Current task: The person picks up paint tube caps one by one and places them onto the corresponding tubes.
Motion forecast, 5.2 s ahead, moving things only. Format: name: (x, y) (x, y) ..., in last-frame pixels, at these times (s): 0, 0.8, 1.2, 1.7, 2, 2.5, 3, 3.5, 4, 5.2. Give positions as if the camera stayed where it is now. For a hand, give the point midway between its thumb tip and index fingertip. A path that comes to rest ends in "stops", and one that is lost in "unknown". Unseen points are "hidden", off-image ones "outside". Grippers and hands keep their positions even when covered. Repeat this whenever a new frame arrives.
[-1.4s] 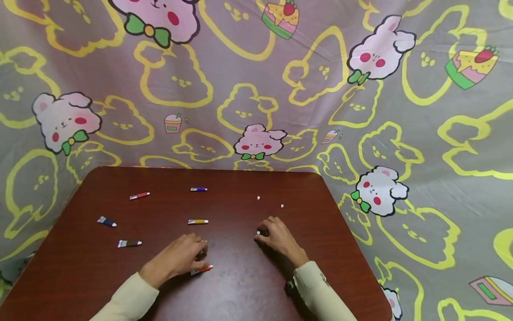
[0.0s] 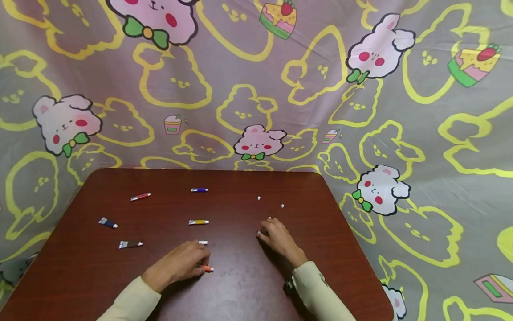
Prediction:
orange paint tube: (205, 268) (208, 258) (209, 255) (207, 248) (206, 245) (207, 241) (209, 238) (211, 236) (213, 234) (217, 235)
small white cap: (259, 233) (258, 232) (256, 232) (253, 232) (253, 231) (248, 230) (244, 230) (239, 231) (235, 232) (228, 235)
left hand: (204, 270) (207, 259) (208, 255) (205, 249) (205, 247) (204, 242) (206, 239) (208, 238) (210, 236) (214, 237)
right hand: (258, 234) (258, 232) (256, 233) (253, 234) (252, 233) (247, 232) (243, 232) (237, 234) (234, 235) (228, 236)

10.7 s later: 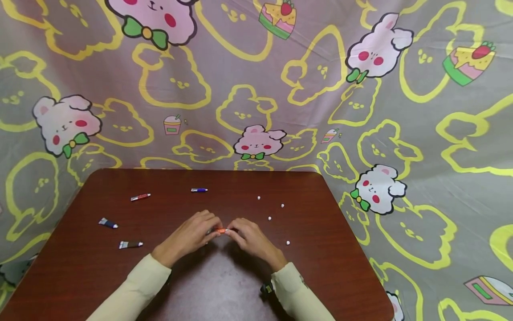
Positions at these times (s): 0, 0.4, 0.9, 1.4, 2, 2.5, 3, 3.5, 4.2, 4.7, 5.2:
orange paint tube: (220, 231) (220, 232) (220, 230) (220, 228) (226, 231) (229, 234) (229, 237) (229, 241) stops
small white cap: (227, 231) (228, 231) (227, 229) (228, 228) (233, 231) (235, 235) (235, 239) stops
left hand: (219, 234) (219, 235) (218, 233) (220, 231) (225, 233) (227, 235) (228, 238) (229, 241) (228, 243) (221, 242) (202, 238)
right hand: (225, 234) (226, 234) (226, 233) (231, 236) (243, 235) (254, 236) (266, 236) (275, 237) (282, 238) (285, 240) (288, 240)

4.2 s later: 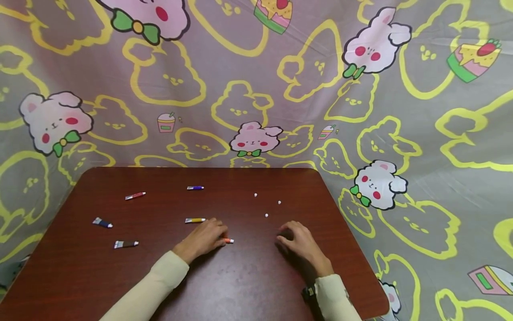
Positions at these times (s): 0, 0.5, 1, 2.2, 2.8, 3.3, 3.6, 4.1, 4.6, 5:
dark brown paint tube: (127, 243) (127, 243) (127, 243) (127, 243) (127, 243) (127, 242) (129, 243) (129, 243) (130, 242) (140, 235)
small white cap: (285, 240) (285, 240) (285, 240) (284, 237) (284, 234) (282, 231) (281, 230) (278, 227) (275, 226) (273, 224)
left hand: (225, 241) (217, 240) (199, 237) (150, 237) (133, 244) (125, 246) (126, 247) (128, 246) (128, 245) (139, 239)
right hand: (279, 236) (282, 237) (285, 238) (284, 239) (284, 236) (282, 233) (281, 231) (278, 229) (275, 227) (273, 226)

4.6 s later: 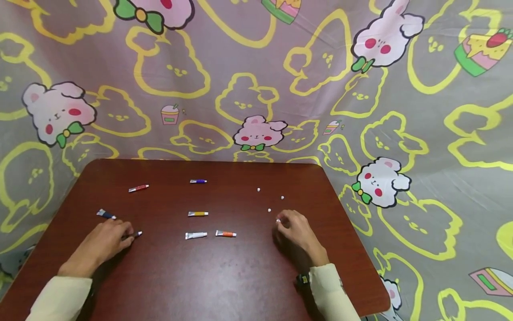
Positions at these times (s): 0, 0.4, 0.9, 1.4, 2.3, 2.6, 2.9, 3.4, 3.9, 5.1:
dark brown paint tube: (133, 235) (142, 229) (159, 221) (175, 217) (193, 215) (198, 216) (203, 216) (208, 219) (214, 220) (223, 223)
small white cap: (278, 221) (276, 220) (273, 218) (270, 218) (261, 216) (256, 217) (252, 217) (249, 218) (243, 219) (231, 223)
left hand: (131, 238) (142, 232) (158, 224) (175, 218) (194, 217) (198, 217) (201, 219) (206, 220) (212, 221) (219, 225)
right hand: (278, 223) (276, 222) (272, 219) (270, 220) (260, 219) (255, 219) (251, 220) (247, 221) (241, 222) (228, 224)

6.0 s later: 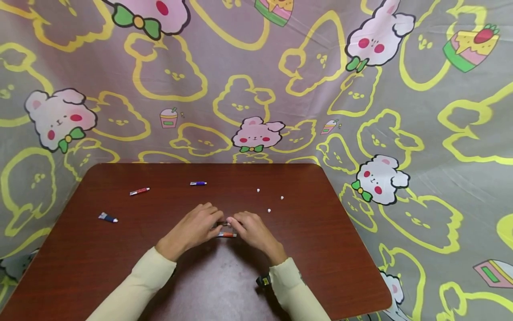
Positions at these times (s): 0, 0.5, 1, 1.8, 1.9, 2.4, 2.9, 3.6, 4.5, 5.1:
dark brown paint tube: (222, 223) (223, 223) (223, 222) (224, 222) (224, 222) (225, 222) (225, 221) (218, 216) (198, 209) hidden
small white cap: (230, 223) (231, 223) (230, 222) (231, 222) (231, 222) (232, 221) (232, 221) (225, 215) (205, 208) hidden
left hand: (219, 225) (220, 225) (221, 224) (222, 223) (222, 223) (223, 223) (223, 223) (216, 218) (196, 212) (182, 219)
right hand: (231, 225) (230, 225) (230, 226) (230, 224) (230, 223) (231, 223) (231, 223) (234, 222) (244, 215) (248, 212)

